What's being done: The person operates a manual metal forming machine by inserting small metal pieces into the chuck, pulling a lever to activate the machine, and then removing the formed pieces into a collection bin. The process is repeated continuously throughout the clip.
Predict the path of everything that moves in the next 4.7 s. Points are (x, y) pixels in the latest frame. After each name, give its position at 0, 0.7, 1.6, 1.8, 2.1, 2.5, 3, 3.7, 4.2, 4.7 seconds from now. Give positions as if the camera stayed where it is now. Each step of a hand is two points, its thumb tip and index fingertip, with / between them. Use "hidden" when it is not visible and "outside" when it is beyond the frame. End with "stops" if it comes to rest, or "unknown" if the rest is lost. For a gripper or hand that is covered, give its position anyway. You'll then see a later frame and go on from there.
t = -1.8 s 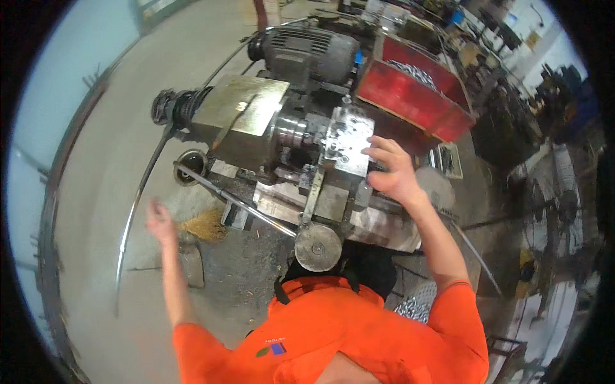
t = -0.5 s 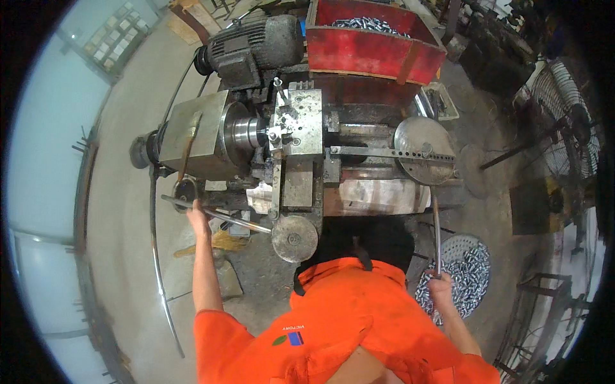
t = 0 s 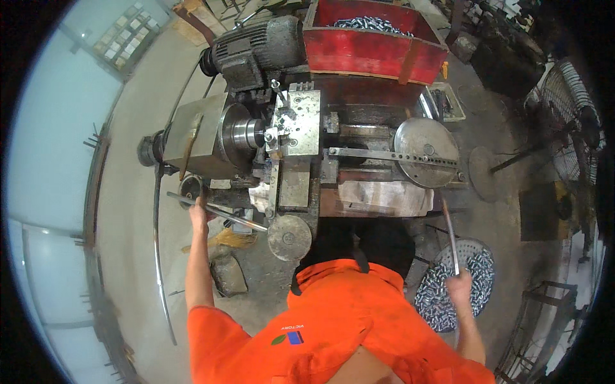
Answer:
long curved clamping lever: (157, 235) (157, 235) (157, 235) (157, 235) (161, 231) (165, 230) (166, 237) (173, 233) (168, 217) (164, 220)
long steel feed lever on a large disc: (453, 245) (499, 216) (499, 216) (499, 216) (499, 216) (499, 216) (499, 216) (499, 216) (499, 216) (504, 207)
small shiny metal piece: (264, 131) (264, 131) (264, 131) (264, 131) hidden hidden hidden (285, 124) hidden hidden
left hand: (200, 197)/(207, 201) (233, 218)/(226, 219) (245, 222)/(236, 221) (219, 219)/(215, 215) (160, 243)/(160, 248) (172, 247)/(169, 255) (174, 249)/(171, 253) (190, 252)/(178, 254) (187, 253)/(177, 254) (175, 245)/(175, 241)
right hand: (451, 280)/(453, 270) (466, 243)/(482, 223) (420, 186)/(417, 164) (301, 148)/(290, 130) (264, 147)/(263, 139) (264, 147)/(265, 140) (272, 142)/(274, 136) (292, 131)/(293, 124) (362, 95)/(352, 69) (475, 195)/(475, 179)

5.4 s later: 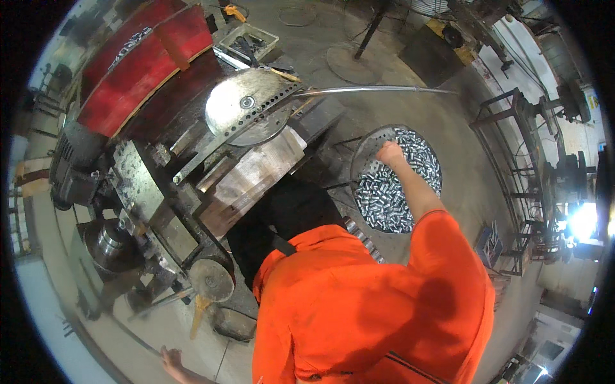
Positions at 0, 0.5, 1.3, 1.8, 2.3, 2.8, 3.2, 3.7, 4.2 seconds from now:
long curved clamping lever: (139, 341) (139, 339) (138, 334) outside outside outside outside outside (156, 371)
small shiny metal piece: hidden hidden hidden (200, 218) (199, 232) (210, 233) (169, 189) (150, 180) (155, 169)
left hand: (159, 348)/(160, 344) (161, 346)/(160, 343) (161, 340)/(163, 338) (171, 274)/(172, 261) (191, 263)/(197, 261) (205, 267)/(206, 264) (166, 356)/(161, 355) (190, 354)/(190, 359) (192, 362)/(190, 365)
right hand: (380, 154)/(385, 150) (379, 153)/(385, 148) (370, 162)/(373, 159) (231, 255)/(214, 253) (228, 279)/(214, 275) (229, 267)/(217, 266) (162, 234)/(147, 233) (138, 212)/(136, 206) (142, 215)/(138, 210)

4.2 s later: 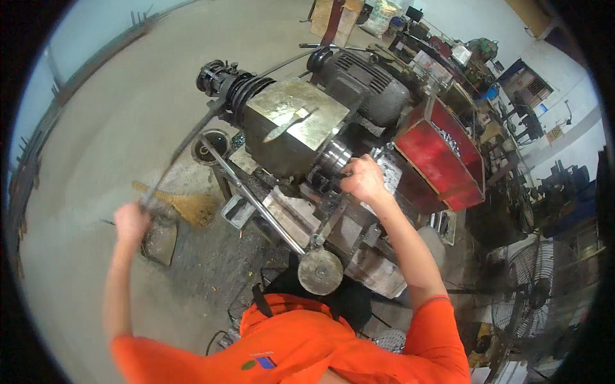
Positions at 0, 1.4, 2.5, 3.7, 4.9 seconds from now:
long curved clamping lever: (159, 180) (152, 168) (152, 168) (152, 168) (173, 173)
long steel feed lever on a large disc: hidden (438, 325) (430, 321) (479, 313) (479, 313)
sliding steel tool block: (386, 175) (349, 174) (353, 173) (375, 181) (375, 181)
small shiny metal piece: (346, 170) (320, 158) (320, 158) (320, 158) hidden
left hand: (143, 212)/(137, 207) (211, 162)/(208, 164) (223, 162)/(220, 166) (230, 212)/(220, 204) (162, 196)/(151, 206)
right hand: (348, 185)/(346, 176) (428, 336)/(432, 335) (410, 344)/(415, 340) (412, 298)/(417, 286) (332, 173)/(337, 168)

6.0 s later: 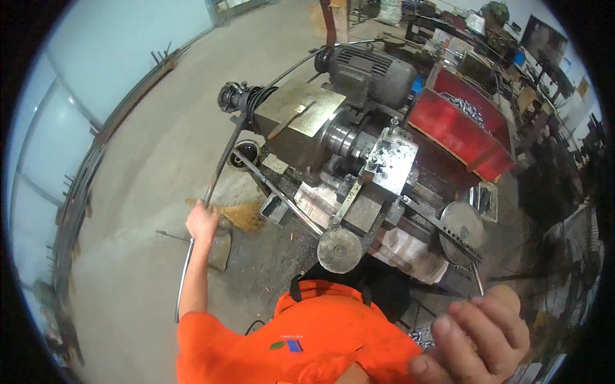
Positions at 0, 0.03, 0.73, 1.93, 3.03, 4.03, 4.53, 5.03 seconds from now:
long curved clamping lever: (209, 197) (210, 194) (214, 191) (214, 191) (214, 191) (186, 164) (194, 176) (194, 176)
long steel feed lever on a large disc: (479, 280) (479, 280) (479, 280) (479, 280) (479, 280) (479, 280) (479, 280) (474, 314)
small shiny metal piece: hidden hidden hidden (413, 259) (361, 150) (365, 153) (352, 149) (352, 149)
left hand: (214, 209)/(202, 207) (214, 209)/(202, 206) (300, 187)/(295, 185) (372, 222)/(370, 215) (195, 211)/(190, 196) (186, 177)/(181, 169) (258, 205)/(260, 198) (251, 162)/(250, 168)
right hand: (425, 349)/(397, 349) (423, 357)/(405, 355) (436, 342)/(438, 339) (419, 287)/(419, 269) (362, 160)/(358, 153) (370, 173)/(365, 161) (473, 271)/(477, 258) (464, 339)/(467, 340)

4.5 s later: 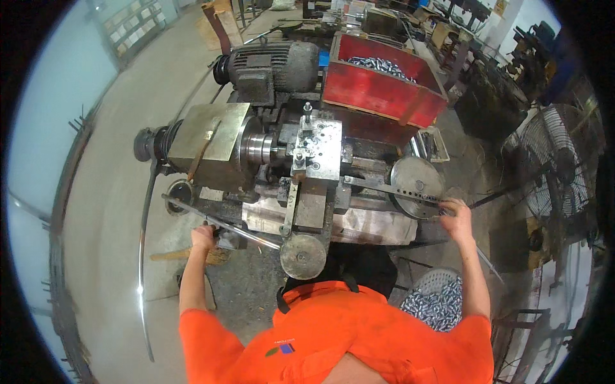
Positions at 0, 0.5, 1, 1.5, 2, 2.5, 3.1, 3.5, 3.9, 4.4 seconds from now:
long curved clamping lever: (142, 240) (142, 240) (142, 240) (142, 240) (142, 240) (142, 240) (142, 240) (159, 239) (158, 218) (140, 200)
long steel feed lever on a large disc: (480, 252) (460, 260) (423, 265) (459, 252) (474, 246) stops
left hand: (214, 238)/(213, 231) (189, 202)/(191, 207) (188, 203)/(188, 201) (192, 203)/(193, 206) (218, 234)/(210, 233) (228, 242)/(218, 238) (130, 238)/(128, 238) (168, 261)/(161, 268) (169, 241)/(169, 239) (149, 236)/(153, 232)
right hand: (444, 219)/(444, 206) (465, 279)/(469, 279) (411, 312)/(406, 301) (465, 274)/(470, 262) (439, 271)/(454, 253) (427, 254)/(429, 241) (278, 167)/(278, 158) (283, 164)/(283, 157) (402, 107)/(399, 88) (430, 290)/(431, 284)

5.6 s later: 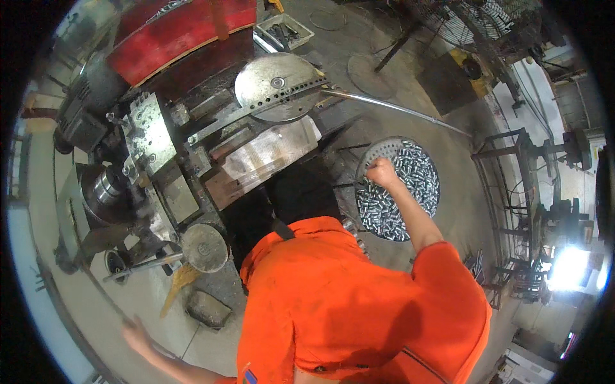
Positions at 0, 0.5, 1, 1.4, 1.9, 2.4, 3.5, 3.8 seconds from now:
long curved clamping lever: (108, 300) (131, 336) (131, 336) (131, 336) (131, 336) (138, 323) (130, 326) (130, 326)
small shiny metal piece: (367, 179) (340, 154) (231, 191) (221, 183) (151, 147) (147, 152) (143, 160) (143, 160)
left hand: (136, 317)/(127, 321) (144, 281)/(131, 268) (214, 210)/(218, 212) (183, 208)/(197, 214) (139, 324)/(122, 324) (170, 333)/(172, 342) (169, 274)/(165, 274) (168, 268)/(161, 267)
right hand: (370, 173)/(370, 171) (357, 180)/(343, 166) (257, 234)/(218, 224) (224, 229)/(193, 227) (142, 176)/(130, 172) (139, 176)/(130, 173) (257, 109)/(237, 95) (379, 105)/(373, 86)

